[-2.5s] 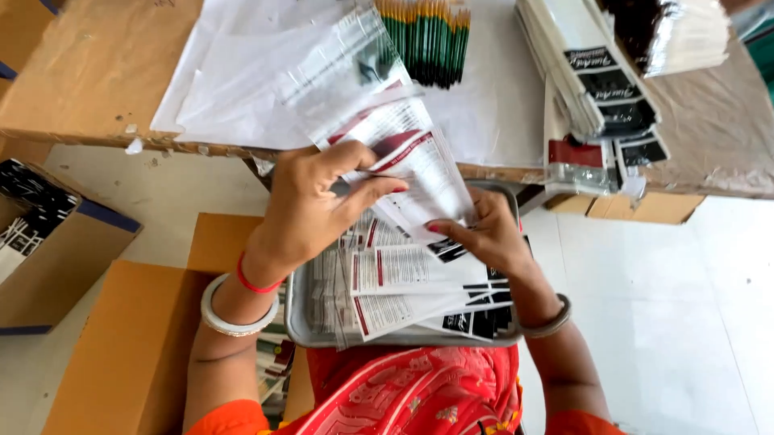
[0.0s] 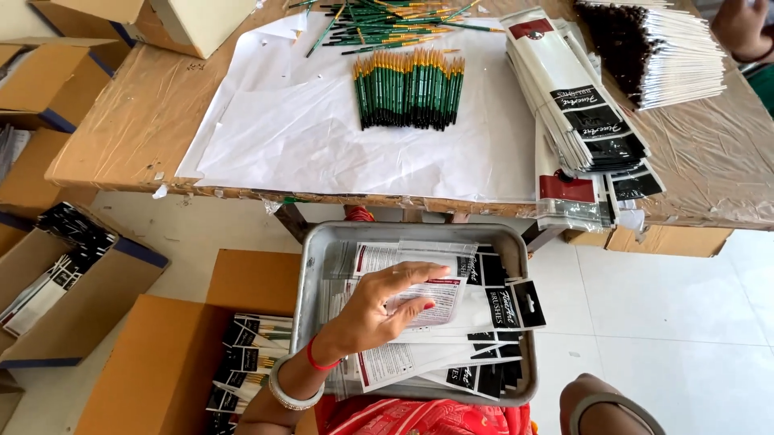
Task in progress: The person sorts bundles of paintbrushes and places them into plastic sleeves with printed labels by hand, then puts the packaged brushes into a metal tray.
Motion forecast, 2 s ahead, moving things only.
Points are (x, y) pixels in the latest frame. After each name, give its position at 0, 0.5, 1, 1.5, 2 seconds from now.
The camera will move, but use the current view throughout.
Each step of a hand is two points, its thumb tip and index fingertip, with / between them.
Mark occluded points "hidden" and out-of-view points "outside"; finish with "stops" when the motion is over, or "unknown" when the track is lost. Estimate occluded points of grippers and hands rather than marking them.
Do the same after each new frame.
clear plastic sleeve with printed label: (429, 294) (419, 286) (405, 287) (418, 305) (381, 187)
left hand: (429, 304)/(443, 269) (423, 280)/(433, 249) (410, 267)/(418, 243) (421, 296)/(424, 271) (360, 160)/(358, 163)

